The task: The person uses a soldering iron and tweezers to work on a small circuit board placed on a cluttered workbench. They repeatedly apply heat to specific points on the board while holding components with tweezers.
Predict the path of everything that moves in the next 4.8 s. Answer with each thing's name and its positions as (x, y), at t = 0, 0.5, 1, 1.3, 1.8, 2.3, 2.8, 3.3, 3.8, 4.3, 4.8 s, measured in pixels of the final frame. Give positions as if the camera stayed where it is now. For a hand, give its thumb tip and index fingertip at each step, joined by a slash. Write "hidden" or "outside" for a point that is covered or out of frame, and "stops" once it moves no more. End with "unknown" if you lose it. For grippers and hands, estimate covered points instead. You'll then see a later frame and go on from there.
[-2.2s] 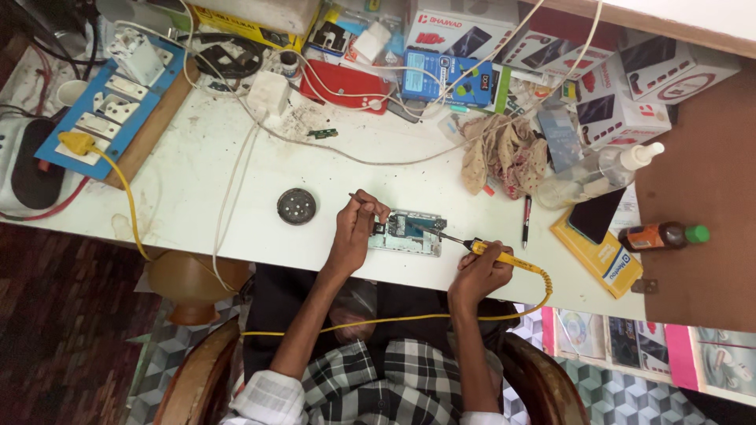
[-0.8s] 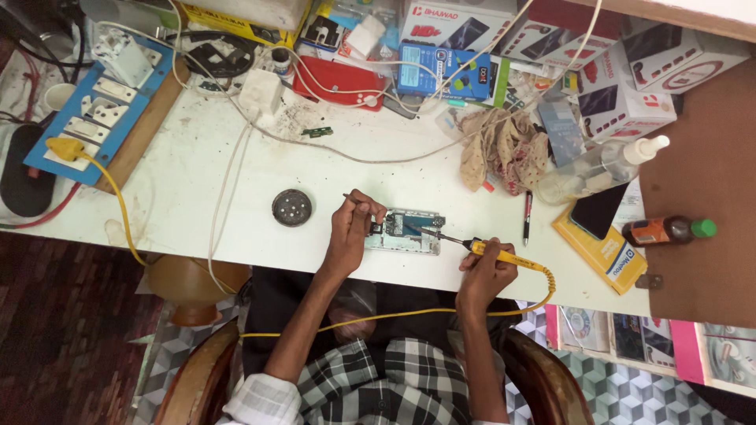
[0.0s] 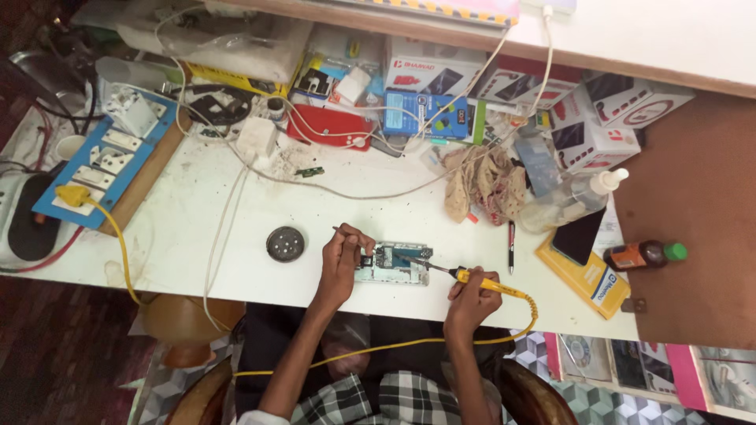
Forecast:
metal tweezers: (351, 238) (353, 243) (358, 239) (351, 241) (352, 241) (353, 237) (348, 236) (359, 237) (359, 225) (357, 234) (361, 236)
left hand: (353, 233)/(361, 246) (350, 233)/(367, 242) (358, 232)/(373, 238) (351, 235)/(364, 245) (350, 233)/(362, 244) (348, 227)/(363, 234) (341, 225)/(358, 233) (352, 226)/(367, 236) (346, 211)/(363, 219) (349, 222)/(364, 231) (357, 226)/(370, 235)

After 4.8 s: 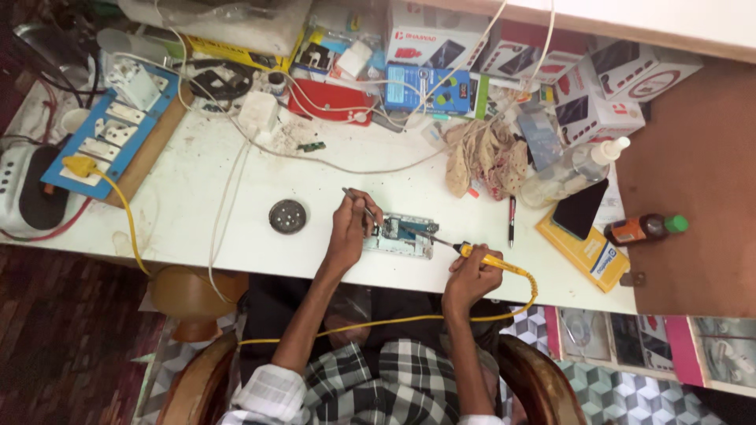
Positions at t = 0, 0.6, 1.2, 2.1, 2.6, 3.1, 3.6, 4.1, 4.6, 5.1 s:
metal tweezers: (364, 208) (364, 206) (364, 210) (360, 212) (358, 214) (357, 213) (360, 213) (362, 211) (364, 209) (365, 191)
left hand: (360, 197)/(372, 207) (363, 200)/(373, 208) (364, 205)/(373, 216) (360, 208)/(372, 219) (357, 208)/(370, 219) (359, 208)/(367, 221) (362, 209)/(370, 220) (354, 199)/(369, 213) (358, 197)/(371, 200) (352, 175)/(367, 174)

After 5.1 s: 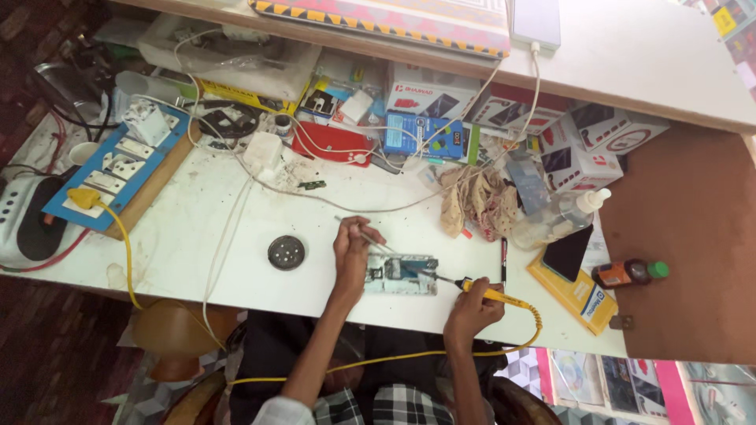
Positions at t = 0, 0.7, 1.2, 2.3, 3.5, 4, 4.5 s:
metal tweezers: (367, 237) (382, 245) (384, 244) (395, 257) (383, 258) (380, 253) (376, 251)
left hand: (354, 222)/(369, 221) (379, 233)/(391, 230) (379, 230)/(391, 228) (399, 250)/(407, 259) (382, 252)/(396, 261) (384, 250)/(392, 257) (382, 249)/(388, 260)

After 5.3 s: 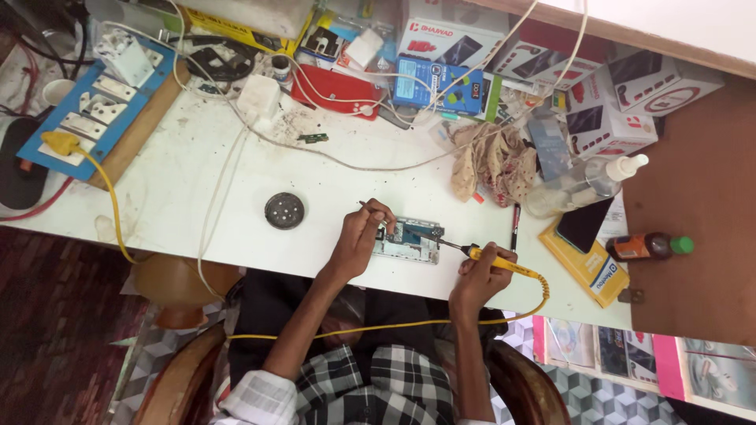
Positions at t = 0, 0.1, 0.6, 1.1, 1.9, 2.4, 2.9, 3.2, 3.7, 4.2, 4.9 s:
yellow soldering iron: (481, 255) (483, 256) (499, 260) (517, 268) (504, 261) stops
right hand: (493, 245)/(488, 253) (496, 247)/(490, 257) (519, 254)/(511, 262) (538, 267)/(526, 272) (520, 254)/(512, 260) (521, 256)/(513, 262) stops

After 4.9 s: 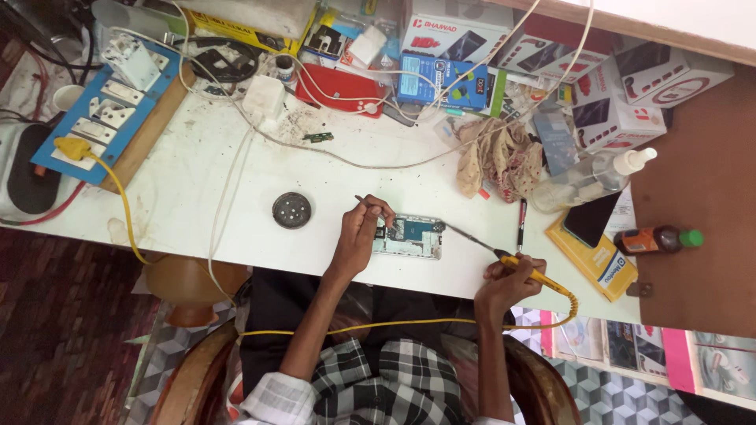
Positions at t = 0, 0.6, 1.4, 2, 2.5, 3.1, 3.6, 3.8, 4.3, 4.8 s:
yellow soldering iron: (510, 261) (496, 250) (483, 250) (484, 251) (485, 251) (504, 258) (517, 262) stops
right hand: (529, 255)/(520, 262) (515, 243)/(496, 248) (497, 239)/(482, 246) (496, 240)/(483, 250) (498, 239)/(485, 248) (520, 251)/(506, 258) (532, 258)/(526, 262) (532, 256)/(522, 262) stops

